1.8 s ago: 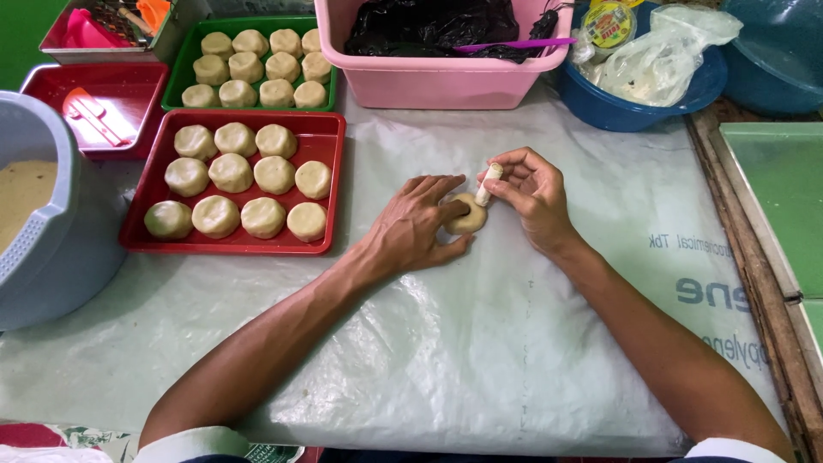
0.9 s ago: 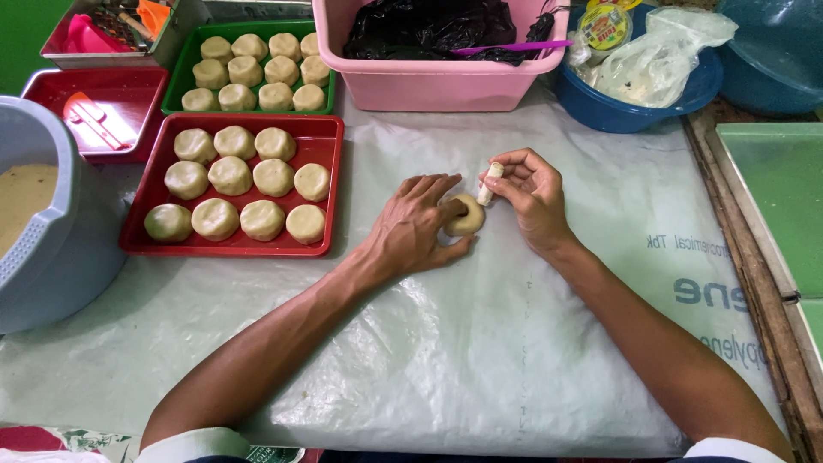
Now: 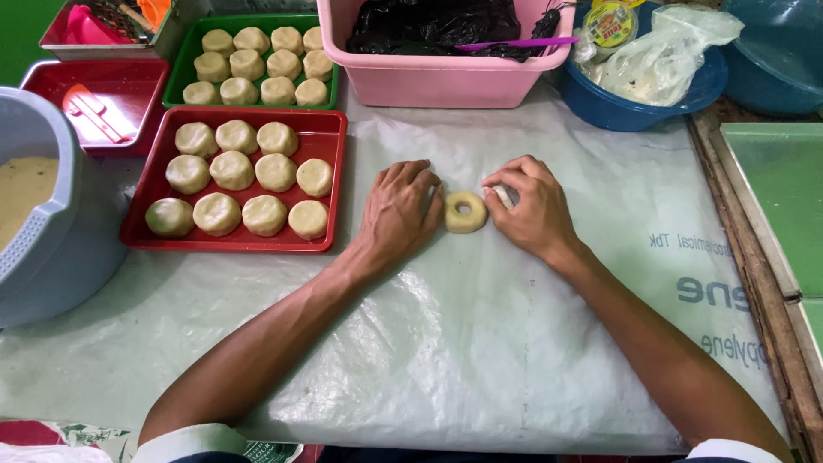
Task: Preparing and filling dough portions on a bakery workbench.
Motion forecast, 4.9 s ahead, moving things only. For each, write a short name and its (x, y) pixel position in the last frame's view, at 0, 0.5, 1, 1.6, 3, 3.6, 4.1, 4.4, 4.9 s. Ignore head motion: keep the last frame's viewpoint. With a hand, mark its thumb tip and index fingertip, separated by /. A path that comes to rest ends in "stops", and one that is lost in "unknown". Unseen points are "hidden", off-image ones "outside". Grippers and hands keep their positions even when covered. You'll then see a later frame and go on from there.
ring-shaped dough piece: (464, 211) (467, 213) (462, 215) (475, 189) (815, 172) (786, 162) stops
small white tube cutter: (503, 197) (502, 208) (500, 221) stops
left hand: (437, 189)/(436, 186) (453, 202)/(446, 203) (450, 242)/(451, 178) (457, 215)/(443, 147) (751, 217)/(771, 168) (743, 208)/(772, 159) (758, 195)/(756, 156) (764, 183)/(750, 151) (768, 180)/(756, 141)
right hand: (489, 195)/(487, 187) (480, 188)/(472, 197) (470, 220)/(471, 201) (486, 175)/(485, 166) outside/(821, 161) (790, 153)/(792, 150) outside (802, 262)/(810, 261) (782, 266)/(789, 261)

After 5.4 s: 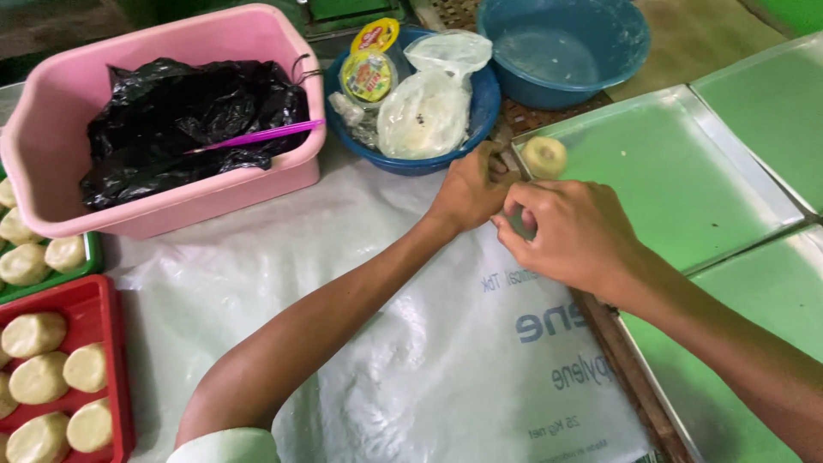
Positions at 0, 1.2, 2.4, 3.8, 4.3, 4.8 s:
round dough piece: (33, 334) (33, 334) hidden hidden (32, 340) outside
left hand: (521, 181)/(501, 155) (206, 405)/(219, 400) (156, 426)/(168, 418) (159, 431)/(169, 423) (157, 427)/(164, 418) (86, 401)/(95, 386)
right hand: (504, 220)/(519, 217) (88, 395)/(99, 385) outside outside/(9, 340) (24, 357)/(29, 330) outside

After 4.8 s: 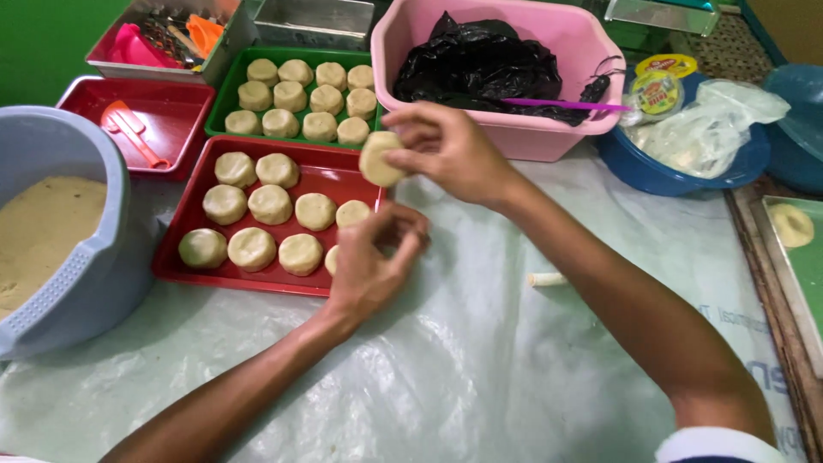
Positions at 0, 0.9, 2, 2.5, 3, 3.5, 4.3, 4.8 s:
small white tube cutter: (547, 279) (547, 279) (547, 279) (547, 279) (547, 279) (543, 261) (513, 230) (509, 234)
round dough piece: (382, 158) (519, 237) (541, 255) (534, 260) (495, 230) (502, 248) stops
left hand: (418, 235)/(427, 228) (531, 228)/(526, 233) (547, 276)/(509, 209) (542, 273)/(504, 195) (514, 262)/(492, 207) (500, 267)/(512, 231) (506, 268)/(496, 229) (506, 267)/(496, 229)
right hand: (384, 161)/(385, 120) (488, 259)/(500, 193) (491, 258)/(503, 239) (492, 268)/(501, 246) (556, 294)/(544, 252) (551, 277)/(548, 258) (512, 239)/(513, 212) (509, 241)/(509, 217)

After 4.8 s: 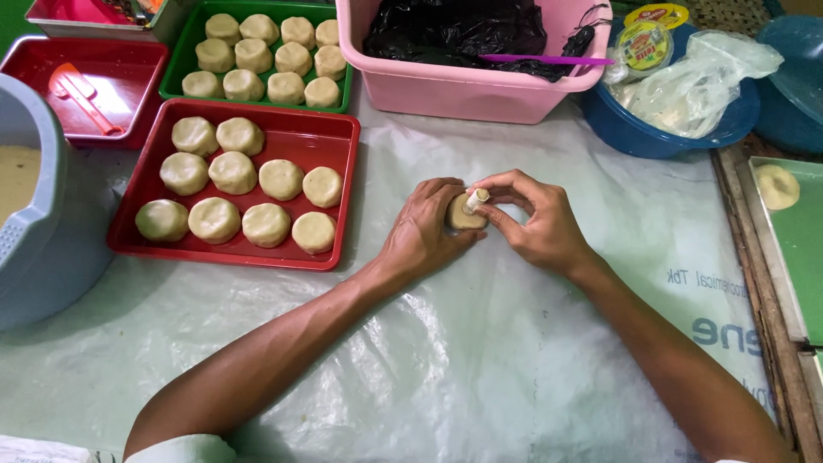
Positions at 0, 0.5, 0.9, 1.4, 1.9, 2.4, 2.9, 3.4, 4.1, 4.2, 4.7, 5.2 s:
right hand: (477, 209)/(477, 183) (475, 210)/(474, 188) (472, 210)/(468, 192) (470, 212)/(466, 196) (468, 213)/(466, 195) (469, 215)/(465, 196) (465, 216)/(469, 197) (463, 220)/(468, 198) (467, 219)/(472, 198) (465, 220)/(464, 192) (466, 218)/(472, 196) (463, 219)/(469, 200)

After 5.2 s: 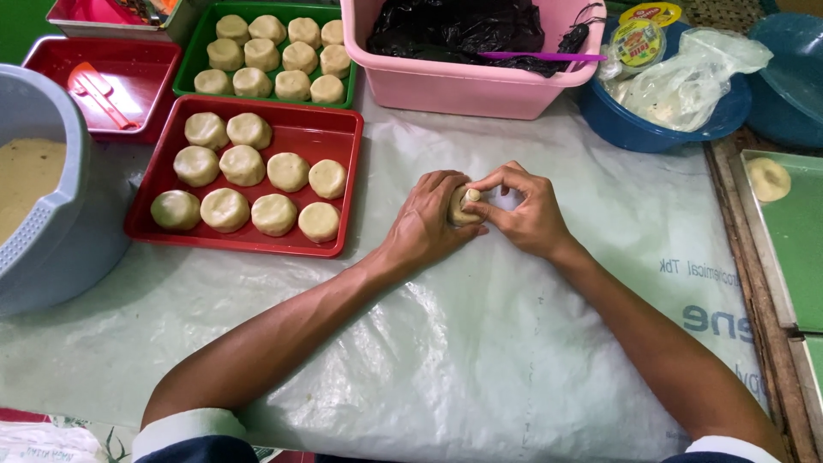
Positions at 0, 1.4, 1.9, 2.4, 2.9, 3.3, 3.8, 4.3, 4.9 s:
small white tube cutter: (471, 198) (474, 196) (475, 194) (502, 171) (503, 176) (500, 178) (507, 191) (494, 202) (494, 202)
left hand: (480, 233)/(468, 183) (477, 232)/(468, 171) (480, 235)/(468, 172) (486, 233)/(471, 188) (482, 226)/(468, 209) (484, 226)/(466, 204) (453, 191)/(451, 182) (452, 189)/(450, 185) (451, 186)/(445, 174)
right hand: (466, 209)/(471, 190) (466, 208)/(472, 188) (465, 206)/(475, 188) (500, 165)/(512, 155) (496, 169)/(509, 160) (498, 167)/(504, 159) (502, 160)/(504, 163) (488, 178)/(495, 182) (480, 198)/(464, 186)

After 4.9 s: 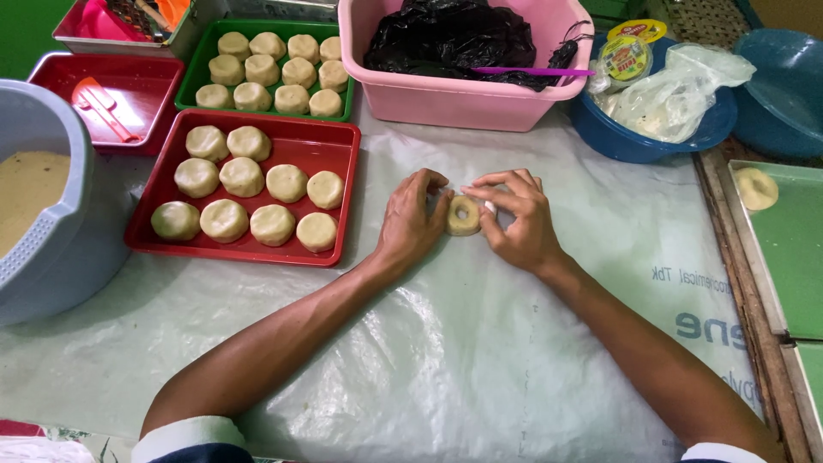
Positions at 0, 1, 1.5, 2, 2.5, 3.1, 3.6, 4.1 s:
round dough piece: (463, 215) (463, 215) (464, 213) (461, 212) (463, 216) (467, 223) (483, 192) (482, 207)
left hand: (449, 196)/(444, 185) (446, 198)/(450, 186) (467, 230)/(460, 186) (463, 218)/(445, 202) (457, 220)/(451, 197) (452, 257)/(455, 182) (453, 211)/(444, 163) (455, 212)/(458, 185)
right hand: (477, 207)/(462, 195) (476, 208)/(461, 183) (481, 216)/(462, 187) (470, 210)/(463, 196) (465, 216)/(465, 197) (469, 228)/(465, 208) (500, 180)/(492, 167) (494, 187)/(479, 178)

